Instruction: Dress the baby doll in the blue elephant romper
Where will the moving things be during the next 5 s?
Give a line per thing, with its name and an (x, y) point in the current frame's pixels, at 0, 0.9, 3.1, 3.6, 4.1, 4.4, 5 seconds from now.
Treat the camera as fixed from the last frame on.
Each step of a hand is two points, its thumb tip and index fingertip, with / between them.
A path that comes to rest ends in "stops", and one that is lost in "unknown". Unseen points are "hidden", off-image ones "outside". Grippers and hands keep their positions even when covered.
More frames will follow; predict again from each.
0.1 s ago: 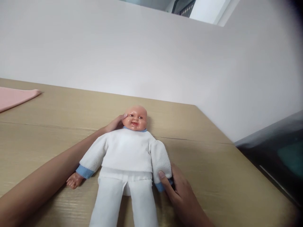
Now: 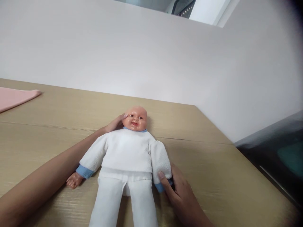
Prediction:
baby doll in white outfit: (128, 163) (128, 162) (123, 177) stops
left hand: (129, 113)/(137, 119) (129, 113)/(133, 115) outside outside outside unknown
right hand: (160, 172)/(159, 173) (159, 172)/(156, 167) unknown

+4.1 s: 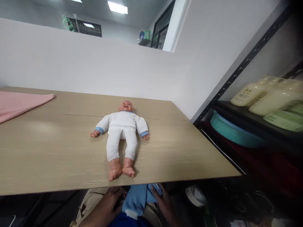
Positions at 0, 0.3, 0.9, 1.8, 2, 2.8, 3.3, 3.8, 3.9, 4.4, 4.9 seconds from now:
blue elephant romper: (139, 199) (125, 208) (115, 181) (123, 186) (132, 188) (113, 191) (118, 185) (115, 185) (112, 188) (115, 183) (114, 172)
left hand: (124, 206)/(128, 198) outside (122, 167)/(124, 148) (126, 184)/(126, 148) (129, 182)/(129, 155) (121, 151)/(119, 147) (113, 168)/(122, 161) (94, 186)/(116, 175) (98, 176)/(113, 172) (84, 223)/(96, 212) (104, 186)/(118, 165)
right hand: (152, 189)/(150, 183) outside/(133, 221) (128, 157)/(125, 153) (138, 142)/(131, 156) (142, 135)/(140, 153) (127, 183)/(123, 168) (121, 188)/(112, 162) (119, 205)/(108, 179) outside/(104, 192) (125, 187)/(114, 173) (105, 180)/(108, 155)

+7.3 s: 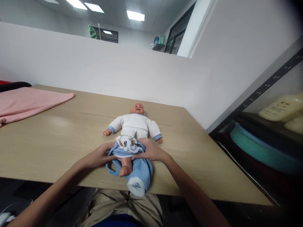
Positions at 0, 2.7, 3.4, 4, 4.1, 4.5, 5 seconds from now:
blue elephant romper: (134, 164) (144, 153) (146, 157) (148, 168) (148, 169) (145, 164) (144, 161)
right hand: (130, 160)/(133, 150) (159, 156)/(142, 149) (145, 163)/(145, 152) (156, 173)/(158, 166) (157, 173)/(160, 163) (154, 166)/(158, 157) (149, 166)/(157, 156)

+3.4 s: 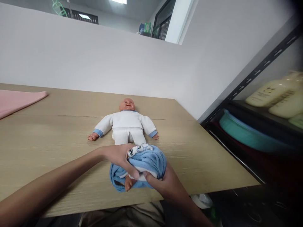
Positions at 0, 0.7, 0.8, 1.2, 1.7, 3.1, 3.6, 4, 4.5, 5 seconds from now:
blue elephant romper: (143, 164) (145, 172) (145, 172) (142, 168) (140, 165) (140, 160) (137, 158) (137, 159) (133, 159) (129, 153)
left hand: (139, 180)/(139, 169) (135, 169)/(140, 157) unknown
right hand: (142, 172)/(141, 157) (155, 176)/(156, 166) (156, 175)/(158, 163) (152, 169)/(155, 156) (147, 171)/(154, 156) (152, 167)/(151, 156) (149, 159)/(148, 151) (151, 157)/(148, 149) (145, 141)/(146, 141) (143, 137)/(144, 137)

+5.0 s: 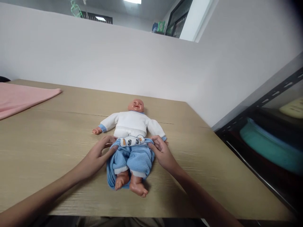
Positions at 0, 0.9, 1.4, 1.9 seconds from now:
blue elephant romper: (131, 158) (130, 142) (131, 145) (129, 144)
left hand: (119, 145)/(119, 144) (123, 125)/(121, 128) (120, 127)/(120, 128) (118, 126)/(118, 128)
right hand: (147, 142)/(149, 142) (142, 124)/(144, 125) (143, 127)/(143, 129) (144, 132)/(143, 136)

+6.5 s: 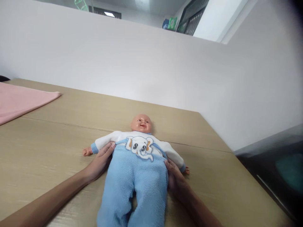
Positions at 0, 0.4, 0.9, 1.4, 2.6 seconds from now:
baby doll in white outfit: (138, 160) (136, 158) (134, 158) (136, 156) (129, 153)
blue elephant romper: (136, 175) (133, 174) (131, 174) (130, 172) (123, 171)
left hand: (117, 144)/(118, 149) (115, 142)/(115, 147) (112, 141)/(113, 141) (110, 141)/(110, 140) (102, 132)/(103, 135)
right hand: (165, 158)/(158, 157) (162, 158)/(158, 157) (161, 153)/(164, 148) (107, 139)/(100, 137) (113, 138)/(119, 140)

